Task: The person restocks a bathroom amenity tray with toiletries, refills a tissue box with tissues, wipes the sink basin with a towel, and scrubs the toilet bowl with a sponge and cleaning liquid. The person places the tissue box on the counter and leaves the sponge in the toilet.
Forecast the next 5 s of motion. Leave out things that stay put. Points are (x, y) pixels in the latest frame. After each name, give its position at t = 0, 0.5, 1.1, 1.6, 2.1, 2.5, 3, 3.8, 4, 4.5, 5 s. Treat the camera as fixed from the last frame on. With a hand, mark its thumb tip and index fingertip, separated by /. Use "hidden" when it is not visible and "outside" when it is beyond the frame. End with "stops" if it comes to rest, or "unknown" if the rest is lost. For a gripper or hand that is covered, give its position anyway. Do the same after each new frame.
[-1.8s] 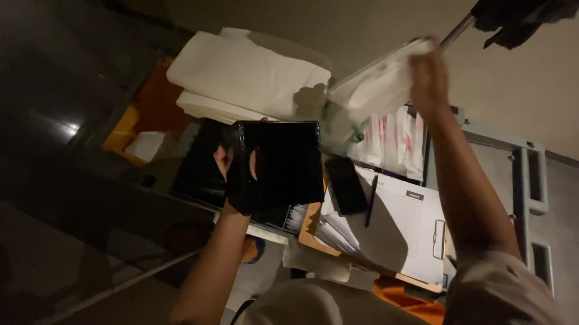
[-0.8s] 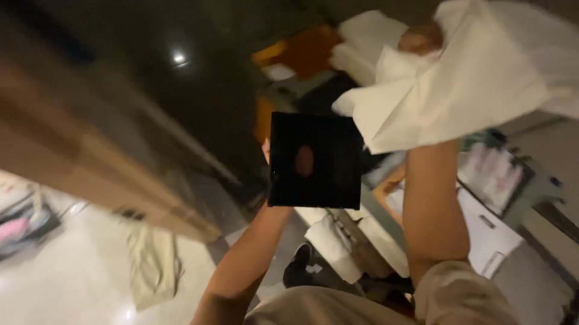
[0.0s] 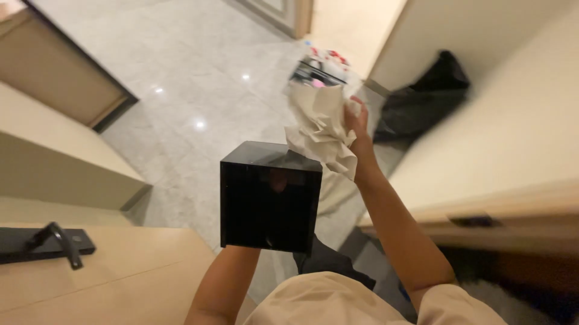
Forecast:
black cube tissue box: (271, 199) (223, 59) outside outside outside outside outside outside stops
bunch of white tissues: (321, 128) (262, 7) outside outside outside outside outside outside outside outside outside
left hand: (254, 162)/(271, 154) (195, 8)/outside outside outside outside outside outside outside outside outside outside
right hand: (350, 113)/(348, 99) (276, 15)/(264, 16) outside outside outside outside outside outside outside outside outside

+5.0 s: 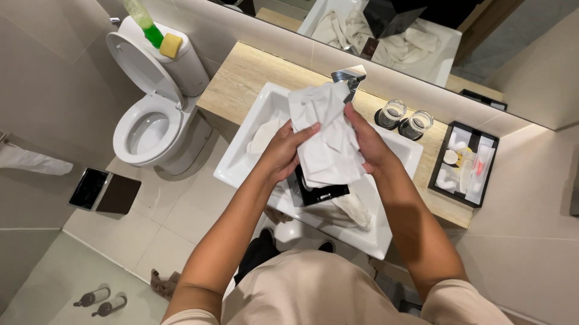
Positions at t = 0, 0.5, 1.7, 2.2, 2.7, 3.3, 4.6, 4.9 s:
bunch of white tissues: (326, 134) (278, 118) (292, 101) (305, 99) (304, 121) (311, 144) (313, 134) (327, 140)
left hand: (316, 126)/(317, 115) (263, 101)/(250, 72) (271, 51)/(274, 58) (269, 82)/(268, 64) (293, 120)/(301, 113) (291, 121)/(305, 90) (294, 112)/(286, 115) (325, 153)/(332, 140)
right hand: (351, 107)/(326, 106) (286, 130)/(281, 116) (306, 135)/(325, 110) (317, 125)/(333, 110) (329, 124)/(313, 117) (322, 147)/(327, 123) (320, 135)/(325, 128) (335, 152)/(325, 145)

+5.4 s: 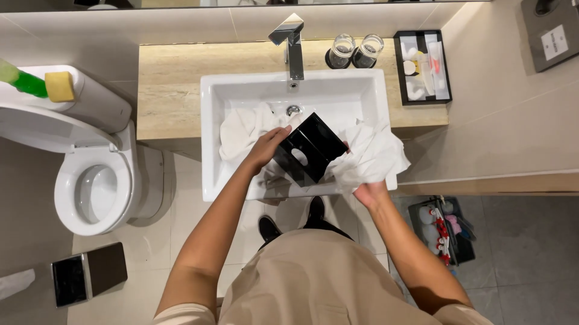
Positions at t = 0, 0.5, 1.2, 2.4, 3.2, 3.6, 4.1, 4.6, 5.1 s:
black cube tissue box: (309, 150) (285, 132) (236, 135) (255, 149) (183, 193) (130, 210) (134, 147) (309, 173) (509, 256)
bunch of white tissues: (371, 157) (371, 129) (342, 102) hidden (181, 195) (127, 207) (141, 143) (312, 168) (496, 246)
left hand: (286, 128)/(287, 134) (223, 162)/(245, 109) (190, 145)/(221, 122) (216, 159)/(245, 135) (137, 226)/(148, 187) (78, 228)/(86, 211) (92, 133)/(124, 116) (287, 143)/(316, 146) (496, 201)/(514, 218)
right hand: (366, 153)/(348, 145) (358, 140)/(349, 104) (316, 121)/(336, 81) (269, 157)/(253, 139) (252, 156)/(245, 134) (167, 182)/(163, 167) (239, 157)/(243, 144) (373, 229)/(380, 214) (530, 297)/(535, 286)

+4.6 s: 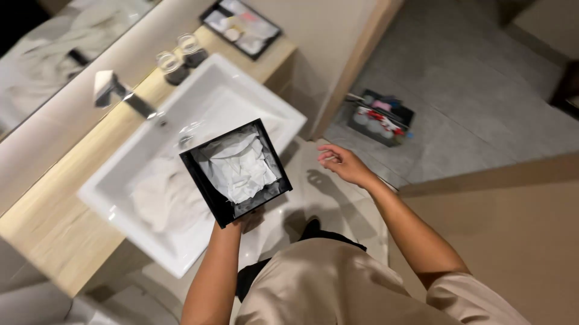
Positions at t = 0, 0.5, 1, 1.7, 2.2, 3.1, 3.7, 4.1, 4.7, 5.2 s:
black cube tissue box: (236, 172) (404, 99) (551, 16) outside outside outside outside outside outside (428, 67)
bunch of white tissues: (239, 167) (404, 94) (546, 11) outside outside outside outside outside outside (425, 66)
brown sliding base panel of the tissue box: hidden hidden hidden outside outside outside outside outside outside (428, 50)
left hand: (202, 168)/(226, 149) (374, 68)/(395, 67) outside outside outside outside outside outside outside (451, 108)/(418, 72)
right hand: (324, 163)/(319, 149) (449, 103)/(446, 94) outside outside outside outside outside outside outside (471, 17)/(448, 22)

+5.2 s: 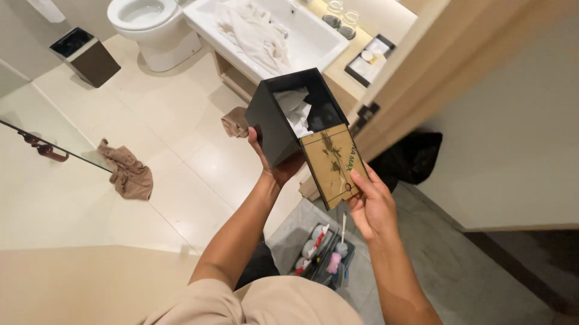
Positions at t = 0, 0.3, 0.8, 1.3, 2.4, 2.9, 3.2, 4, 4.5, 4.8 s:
black cube tissue box: (294, 116) (234, 51) outside outside outside outside outside outside stops
bunch of white tissues: (294, 110) (234, 47) outside outside outside outside outside outside outside outside
brown sliding base panel of the tissue box: (335, 166) (280, 106) (222, 28) outside hidden hidden hidden hidden hidden hidden
left hand: (249, 130)/(293, 113) (189, 63)/(230, 46) outside outside outside outside outside outside outside outside
right hand: (357, 176)/(354, 161) (294, 100)/(294, 89) (230, 11)/(231, 8) outside outside outside outside outside outside (246, 17)/(261, 20)

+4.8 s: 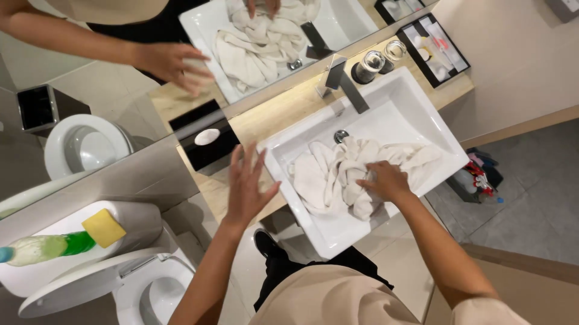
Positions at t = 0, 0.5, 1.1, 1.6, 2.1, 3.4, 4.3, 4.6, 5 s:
white towel: (355, 174) (451, 162) (462, 185) (414, 183) (349, 201) (361, 210) (437, 277) (464, 266) (465, 283)
left hand: (278, 185)/(263, 152) (351, 85)/(326, 81) (395, 98)/(361, 80) (401, 193)/(395, 189) (367, 245)/(361, 233) (379, 265)/(363, 255) (468, 277)/(468, 272) (465, 287)/(444, 266) (491, 301)/(460, 274)
right hand: (360, 179)/(367, 160) (540, 160)/(542, 150) (523, 176)/(522, 155) (408, 116)/(429, 87) (295, 183)/(286, 163) (302, 180)/(298, 161) (465, 289)/(445, 253) (493, 285)/(490, 264) (514, 290)/(516, 276)

